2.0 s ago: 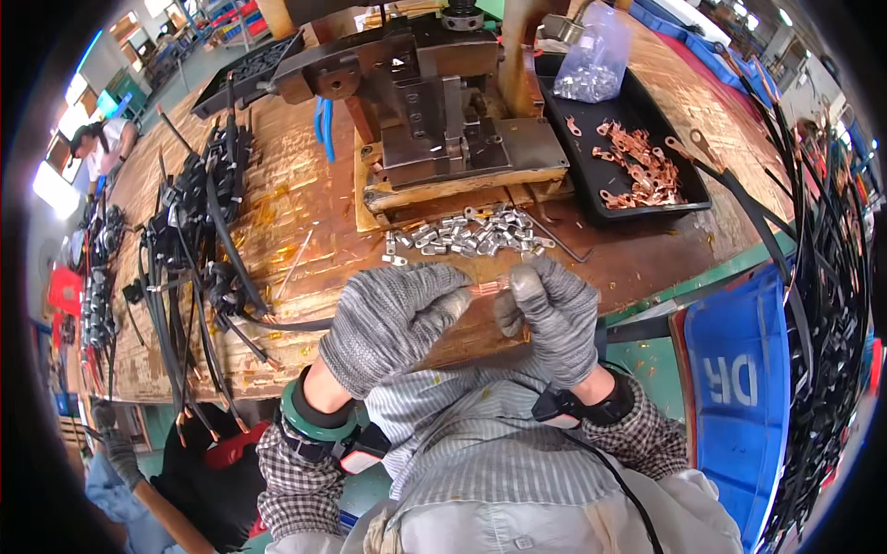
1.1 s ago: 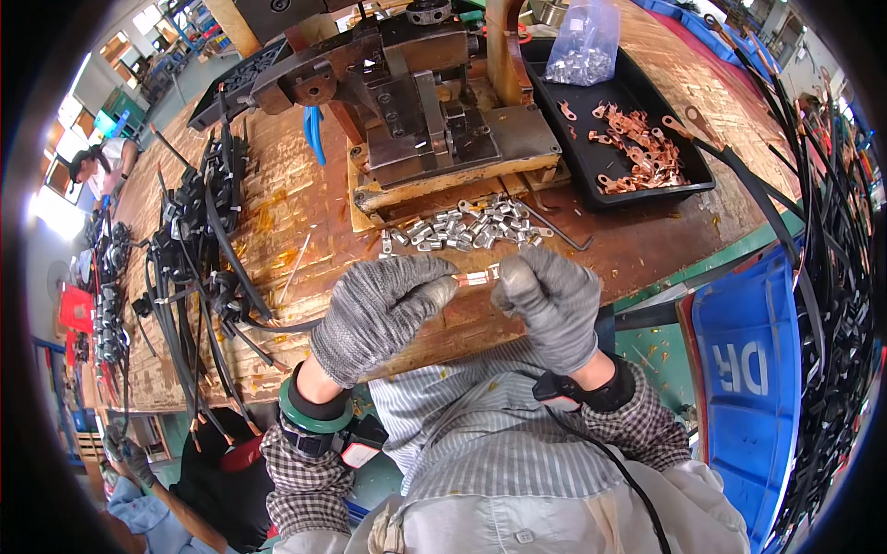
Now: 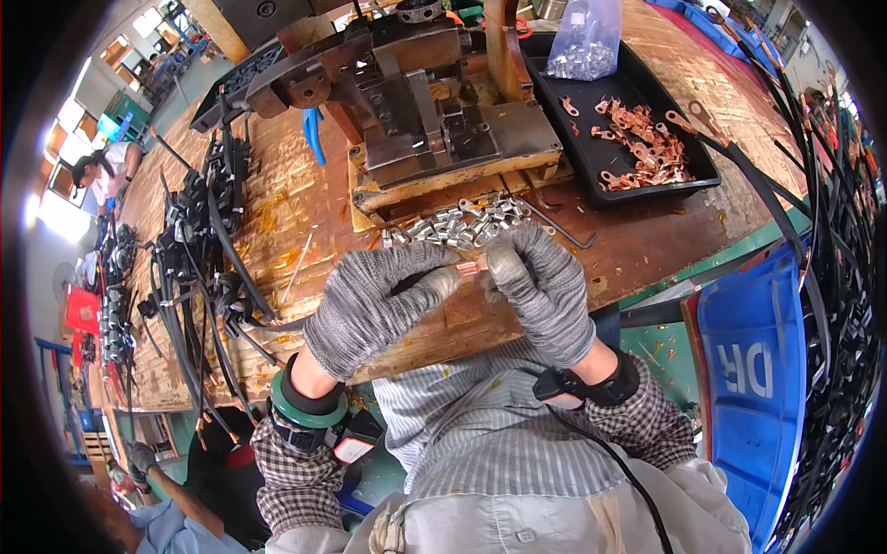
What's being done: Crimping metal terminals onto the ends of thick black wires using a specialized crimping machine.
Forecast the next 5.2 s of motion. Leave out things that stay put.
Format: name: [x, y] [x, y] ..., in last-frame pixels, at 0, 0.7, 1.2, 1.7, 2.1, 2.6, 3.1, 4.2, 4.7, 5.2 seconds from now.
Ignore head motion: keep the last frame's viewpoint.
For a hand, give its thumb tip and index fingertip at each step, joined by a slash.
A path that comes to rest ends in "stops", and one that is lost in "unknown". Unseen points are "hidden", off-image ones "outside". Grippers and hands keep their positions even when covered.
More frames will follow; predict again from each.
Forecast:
thick black cable assembly with round component: [288, 325] [361, 192] [370, 155] [369, 155] [372, 157] [384, 246] [403, 265] [399, 269] [254, 317] [379, 225]
copper ring terminal: [474, 266] [446, 159] [441, 130] [443, 129] [443, 130] [466, 223] [486, 241] [492, 242] [478, 218] [463, 194]
metal hex key: [561, 229] [561, 229] [561, 229] [561, 229] [561, 229] [536, 217] [559, 190] [455, 26] [403, 63] [558, 214]
left hand: [443, 291]/[443, 263] [351, 206]/[354, 193] [351, 168]/[353, 168] [346, 164]/[351, 167] [350, 166]/[351, 172] [365, 262]/[364, 254] [386, 278]/[382, 266] [387, 278]/[385, 267] [388, 275]/[380, 261] [366, 237]/[366, 235]
right hand: [495, 258]/[491, 254] [470, 142]/[472, 161] [450, 117]/[457, 135] [516, 136]/[511, 147] [578, 209]/[584, 206] [558, 232]/[564, 221] [604, 201]/[587, 191] [496, 76]/[493, 52] [298, 124]/[332, 125] [535, 296]/[531, 275]

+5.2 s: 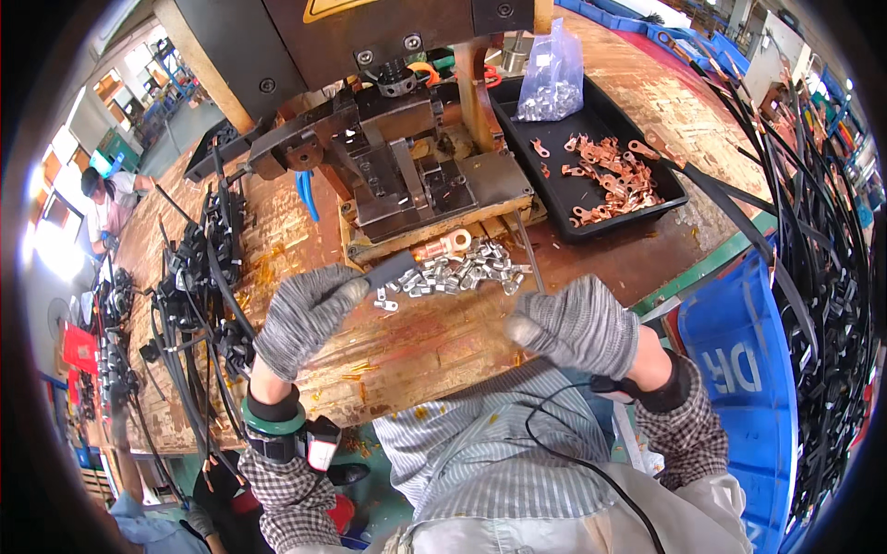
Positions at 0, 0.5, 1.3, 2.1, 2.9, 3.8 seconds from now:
thick black cable assembly with round component: [371, 278] [365, 245] [360, 214] [373, 239] [332, 370] [287, 401]
copper ring terminal: [445, 245] [433, 215] [423, 184] [444, 216] [505, 343] hidden
left hand: [360, 289]/[360, 287] [347, 256]/[348, 258] [329, 231]/[339, 221] [357, 251]/[357, 253] [252, 341]/[232, 310] [217, 353]/[210, 339]
right hand: [515, 331]/[511, 313] [497, 232]/[510, 213] [434, 185]/[441, 197] [523, 232]/[519, 246] [502, 349]/[506, 353] [624, 374]/[633, 349]

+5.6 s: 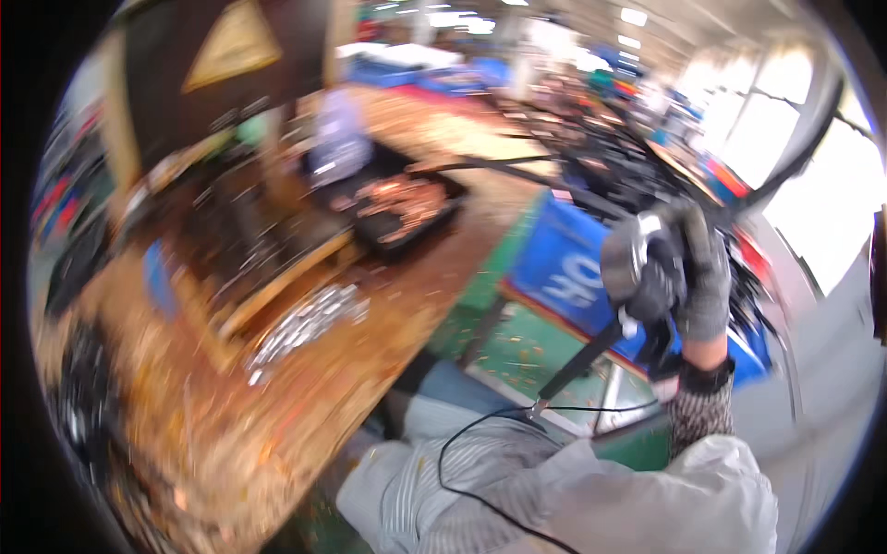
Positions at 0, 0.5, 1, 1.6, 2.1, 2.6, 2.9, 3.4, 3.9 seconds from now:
thick black cable assembly with round component: [643, 270] [810, 259] [758, 291] hidden hidden hidden hidden hidden hidden
thick black cable assembly with round component: hidden hidden hidden hidden hidden [74, 376] [63, 357] hidden [320, 499]
left hand: [191, 499]/[166, 472] [303, 245]/[302, 205] [453, 238]/[450, 203] [184, 527]/[165, 514] unknown
right hand: [669, 253]/[680, 210] [817, 217]/[818, 237] [755, 269]/[761, 266] [585, 344]/[584, 320] [381, 370]/[373, 371] [375, 375]/[370, 377] [372, 380]/[367, 381] [365, 388]/[358, 388] [408, 457]/[380, 445]

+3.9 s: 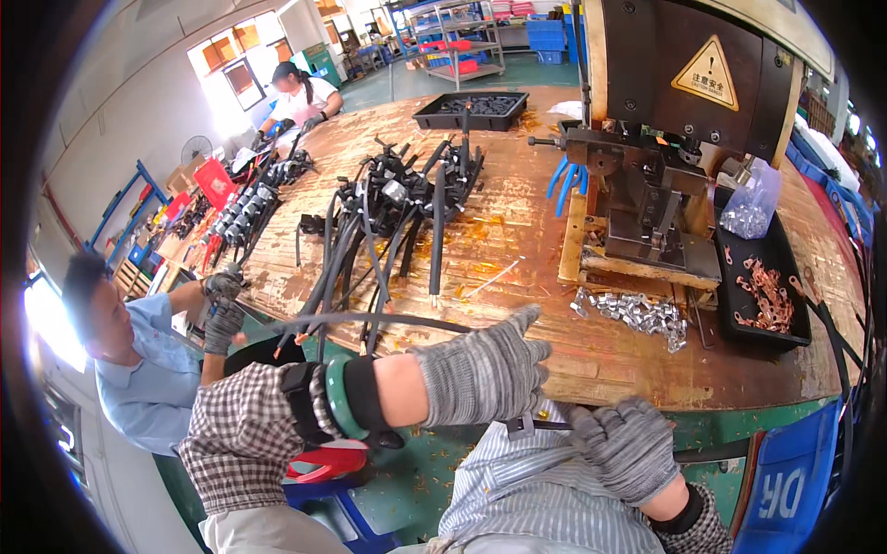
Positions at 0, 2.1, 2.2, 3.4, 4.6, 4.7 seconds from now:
thick black cable assembly with round component: [513, 395] [509, 317] [512, 315] [524, 313] [517, 314] [516, 314]
silver lug terminal: hidden hidden hidden [649, 359] [621, 352] [621, 352]
left hand: [511, 397]/[519, 387] [601, 373]/[604, 356] [601, 372]/[601, 358] [599, 363]/[614, 323] [597, 347]/[604, 335] [596, 347]/[603, 335]
right hand: [584, 439]/[583, 415] [621, 360]/[611, 371] [622, 357]/[609, 372] [665, 365]/[661, 360] [634, 365]/[623, 355] [634, 365]/[624, 355]

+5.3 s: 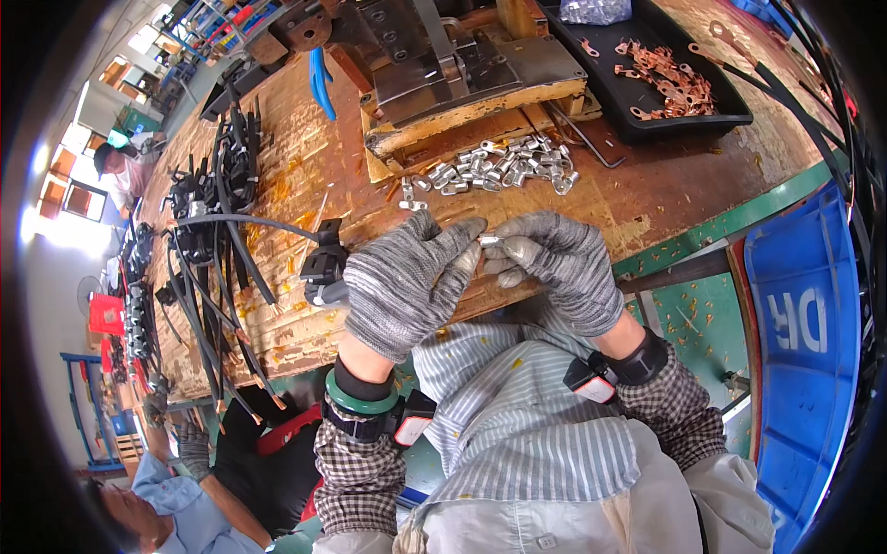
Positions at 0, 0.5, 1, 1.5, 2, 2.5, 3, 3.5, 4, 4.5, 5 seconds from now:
thick black cable assembly with round component: [326, 271] [327, 275] [320, 274] [332, 272] [322, 276] [333, 270] [334, 283] [267, 274] [265, 182] [261, 171] [258, 163]
silver lug terminal: [489, 240] [474, 258] [463, 265] [493, 243] [450, 246] [478, 249] [475, 197] [472, 144] [468, 94] [456, 74] [450, 67]
left hand: [471, 256]/[472, 223] [463, 277]/[447, 228] [456, 281]/[438, 254] [354, 304]/[287, 287] [326, 277]/[315, 261] [360, 280]/[324, 267] [343, 293]/[330, 280] [312, 272]/[227, 232] [295, 185]/[260, 176] [269, 164]/[247, 163] [271, 165]/[241, 162]
right hand: [516, 244]/[498, 230] [500, 278]/[500, 237] [488, 260]/[486, 268] [504, 233]/[505, 252] [470, 249]/[461, 243] [480, 274]/[470, 243] [490, 280]/[470, 274] [544, 144]/[515, 134] [489, 83]/[483, 78] [476, 63]/[466, 57] [464, 58]/[460, 54]

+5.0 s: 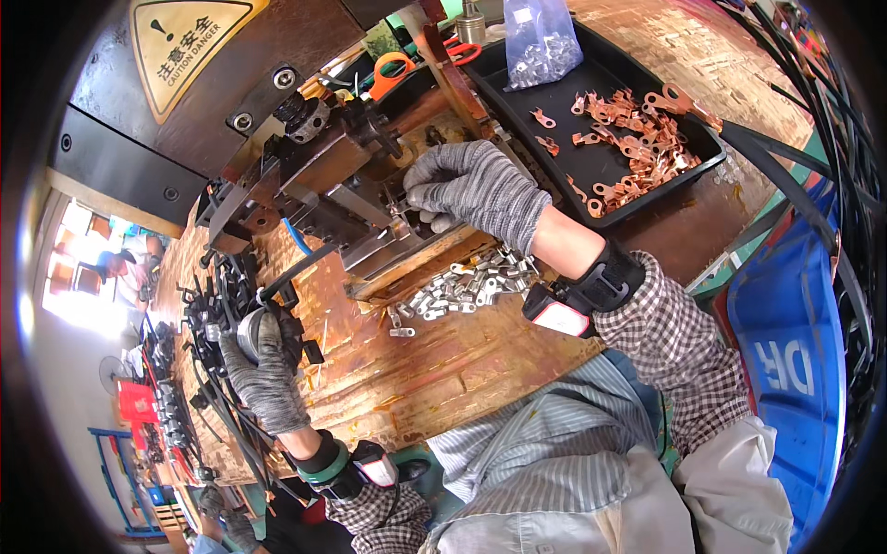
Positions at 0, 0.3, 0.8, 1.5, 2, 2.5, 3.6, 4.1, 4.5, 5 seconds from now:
thick black cable assembly with round component: [261, 332] [260, 334] [266, 328] [412, 513] [424, 513] [265, 418] [283, 423] [285, 424] [285, 432] [290, 439]
silver lug terminal: [402, 208] [402, 208] [405, 205] [422, 298] [455, 444] hidden hidden hidden hidden hidden
left hand: [271, 319]/[245, 312] [269, 319]/[245, 315] [273, 315]/[248, 310] [405, 510]/[378, 508] [440, 543]/[458, 532] [275, 444]/[275, 430] [475, 419]/[457, 387] [476, 351]/[474, 332] [481, 349]/[483, 323] [454, 343]/[460, 315]
right hand: [413, 196]/[409, 189] [415, 200]/[416, 192] [528, 168]/[526, 154] [522, 235]/[517, 227] outside [529, 393]/[531, 366] [494, 408]/[481, 385] [616, 183]/[610, 168] [600, 167]/[599, 158] [580, 326]/[573, 310]

